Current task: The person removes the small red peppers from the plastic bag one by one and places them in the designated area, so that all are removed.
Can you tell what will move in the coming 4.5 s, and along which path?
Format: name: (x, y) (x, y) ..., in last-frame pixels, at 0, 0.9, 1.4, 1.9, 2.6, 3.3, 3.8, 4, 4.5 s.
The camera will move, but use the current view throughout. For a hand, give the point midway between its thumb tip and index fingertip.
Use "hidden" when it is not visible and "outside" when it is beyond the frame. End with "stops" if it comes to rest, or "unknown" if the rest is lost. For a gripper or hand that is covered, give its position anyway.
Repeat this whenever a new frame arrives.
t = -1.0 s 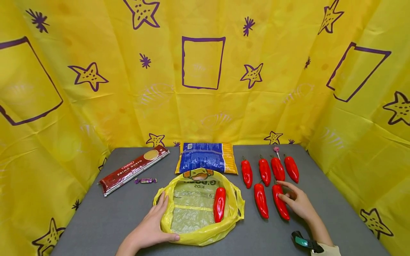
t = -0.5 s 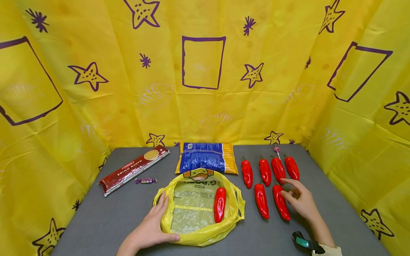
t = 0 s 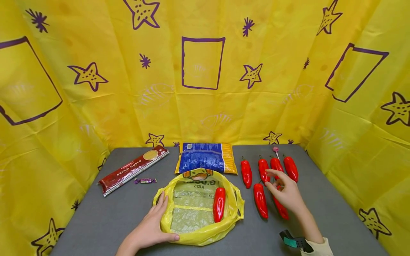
small red pepper: (219, 204) (219, 204) (219, 204) (219, 204) (213, 203) (210, 202) (205, 199) (203, 198) (202, 193)
right hand: (264, 180) (210, 177) (205, 179) (213, 188) (207, 193) (202, 191) (198, 188) (196, 186) (196, 180)

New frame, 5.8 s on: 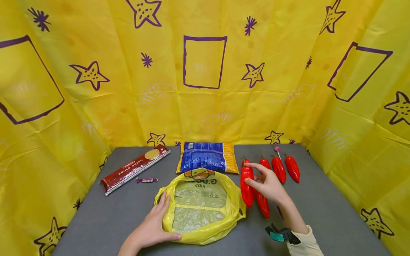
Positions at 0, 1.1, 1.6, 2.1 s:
small red pepper: (247, 186) (297, 200) stops
right hand: (243, 174) (293, 189) stops

